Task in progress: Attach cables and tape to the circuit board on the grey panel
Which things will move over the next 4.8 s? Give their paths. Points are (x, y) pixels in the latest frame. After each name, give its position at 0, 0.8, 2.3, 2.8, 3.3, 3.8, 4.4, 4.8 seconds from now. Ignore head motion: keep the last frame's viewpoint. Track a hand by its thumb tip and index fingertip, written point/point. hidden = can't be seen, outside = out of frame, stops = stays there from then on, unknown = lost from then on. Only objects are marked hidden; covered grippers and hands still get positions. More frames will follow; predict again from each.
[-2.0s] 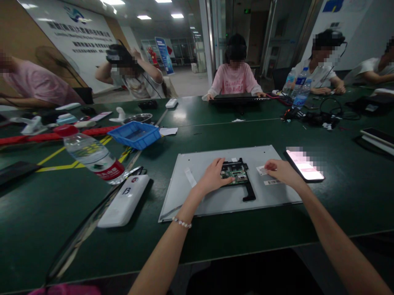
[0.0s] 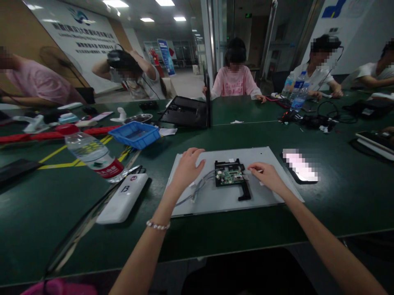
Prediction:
long white tape strip: hidden (191, 176) (196, 182) (196, 184) (193, 169) stops
small translucent tape piece: (247, 172) (247, 174) (247, 176) (249, 180) (250, 180) (256, 171) stops
left hand: (204, 161)/(206, 152) (185, 167)/(187, 166) (204, 185)/(205, 178) (201, 184)/(205, 183) (194, 181)/(200, 180) (201, 174)/(203, 170) (228, 169)/(225, 155) (228, 170)/(224, 158)
right hand: (252, 170)/(248, 170) (252, 171)/(247, 171) (248, 178)/(246, 177) (257, 171)/(254, 170) (251, 181)/(249, 177) (259, 172)/(258, 171) (247, 164)/(243, 159) (234, 157)/(232, 158)

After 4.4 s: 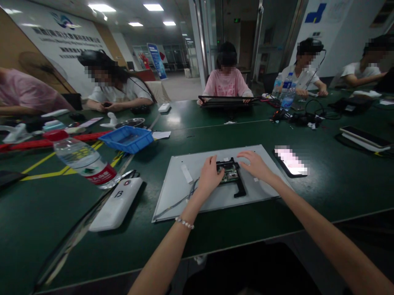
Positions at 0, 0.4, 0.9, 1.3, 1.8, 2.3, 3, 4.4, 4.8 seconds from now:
small white tape piece: (227, 160) (230, 158) (242, 153) (242, 154) (234, 157) (225, 160) stops
small translucent tape piece: (251, 169) (252, 169) (252, 169) (252, 169) hidden hidden (252, 169) (241, 174) (241, 172)
left hand: (223, 168)/(219, 156) (223, 170)/(219, 158) (221, 163)/(213, 153) (220, 176)/(211, 153) (221, 185)/(215, 157) (221, 186)/(215, 158) unknown
right hand: (241, 162)/(237, 158) (229, 157)/(226, 158) (246, 155)/(242, 152) (246, 157)/(242, 154) (239, 155)/(234, 154) (230, 163)/(226, 162) (254, 169)/(250, 163) (241, 175)/(239, 174) (242, 170)/(239, 170)

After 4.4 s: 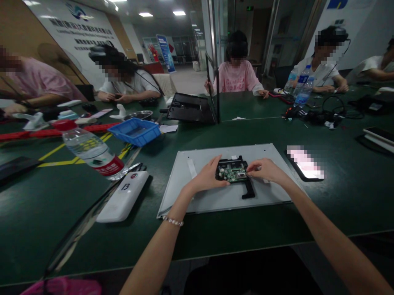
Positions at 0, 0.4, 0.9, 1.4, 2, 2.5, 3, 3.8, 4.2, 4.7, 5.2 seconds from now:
long white tape strip: (191, 168) (191, 168) (194, 170) (196, 164) (203, 182) (204, 182) (206, 180) (199, 169) stops
small white tape piece: (234, 157) (234, 157) (234, 157) (234, 157) (234, 157) (234, 157) (234, 157) (234, 157) (237, 156) (249, 155) (249, 155)
small translucent tape piece: (249, 173) (249, 171) (250, 172) (251, 174) (251, 174) (251, 174) (252, 173) hidden hidden hidden (261, 169)
left hand: (228, 184)/(223, 155) (224, 174)/(220, 149) (192, 165)/(193, 157) (189, 157)/(190, 156) (199, 174)/(199, 164) (204, 185)/(205, 178) (210, 182)/(209, 173) (196, 177)/(197, 180) (198, 177)/(200, 176) (201, 176)/(202, 171) (219, 162)/(217, 147)
right hand: (249, 174)/(247, 173) (250, 169)/(247, 168) (252, 167)/(248, 166) (253, 164)/(248, 164) (252, 164)/(248, 163) (253, 175)/(248, 170) (253, 175)/(249, 172) (247, 161)/(243, 155) (238, 158)/(234, 158) (255, 157)/(249, 157) (256, 158)/(252, 155)

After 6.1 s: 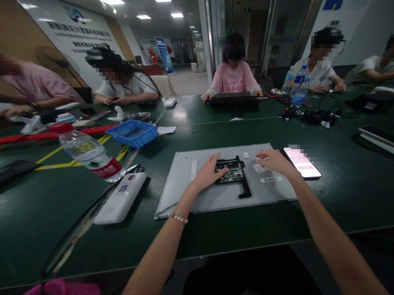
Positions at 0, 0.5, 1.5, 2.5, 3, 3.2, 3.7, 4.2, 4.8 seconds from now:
long white tape strip: (194, 170) (194, 170) (194, 170) (194, 170) (194, 170) (193, 172) (191, 171) (197, 182) (197, 183)
small translucent tape piece: (258, 168) (257, 167) (246, 172) stops
left hand: (227, 169)/(221, 153) (226, 169)/(221, 154) (231, 170)/(235, 159) (241, 182)/(247, 173) (198, 163)/(199, 154) (194, 168)/(197, 160) (187, 161)/(188, 161) (194, 172)/(195, 172) (194, 174)/(195, 171)
right hand: (258, 161)/(255, 156) (258, 164)/(254, 160) (247, 171)/(245, 170) (248, 172)/(245, 171) (249, 170)/(246, 169) (249, 169)/(246, 169) (250, 165)/(246, 165) (251, 162)/(247, 161) (253, 161)/(248, 159)

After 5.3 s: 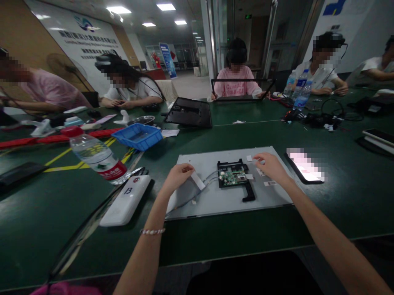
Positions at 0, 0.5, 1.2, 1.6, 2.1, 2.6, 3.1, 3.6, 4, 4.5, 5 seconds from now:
small white tape piece: (249, 158) (249, 158) (255, 154) (236, 161) (235, 161) (235, 161) (235, 161) (237, 158) (251, 158) stops
small translucent tape piece: (250, 176) (250, 176) (250, 176) (250, 176) (250, 176) (250, 175) (261, 172) stops
left hand: (194, 171)/(195, 172) (191, 167)/(192, 160) (227, 169)/(228, 160) (234, 171)/(235, 162) (233, 171)/(235, 162) (234, 171)/(233, 162) (233, 171)/(233, 160) (233, 171)/(229, 157) (233, 171)/(228, 157) (232, 166)/(228, 156) (225, 167)/(222, 157)
right hand: (257, 163)/(253, 159) (254, 161)/(250, 158) (254, 156)/(251, 156) (240, 162)/(237, 163) (247, 162)/(242, 161) (253, 175)/(251, 175) (258, 163)/(255, 159) (240, 158)/(236, 159) (257, 160)/(252, 158) (264, 172)/(259, 169) (267, 167)/(265, 167)

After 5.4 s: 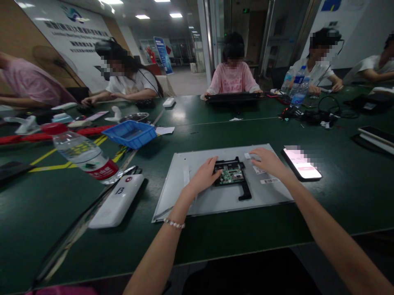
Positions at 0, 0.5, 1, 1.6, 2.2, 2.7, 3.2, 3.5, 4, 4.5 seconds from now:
long white tape strip: (186, 175) (186, 175) (186, 175) (186, 175) (186, 175) (186, 175) (186, 175) (186, 175) (188, 176) (198, 185)
small translucent tape piece: (257, 170) (257, 170) (257, 170) (258, 168) (255, 167) (247, 175) stops
left hand: (221, 170)/(220, 157) (221, 170)/(220, 158) (221, 170)/(220, 158) (221, 168)/(219, 155) (233, 172)/(237, 160) (241, 183)/(247, 178) (237, 175)/(243, 168) (196, 163)/(198, 156) (184, 166)/(185, 167) (194, 173)/(194, 175)
right hand: (253, 160)/(249, 154) (250, 157)/(248, 158) (256, 165)/(254, 160) (261, 168)/(259, 163) (259, 168)/(255, 166) (249, 176)/(246, 175) (249, 171)/(246, 170) (247, 168)/(244, 169) (247, 166)/(244, 168) (244, 165)/(240, 166)

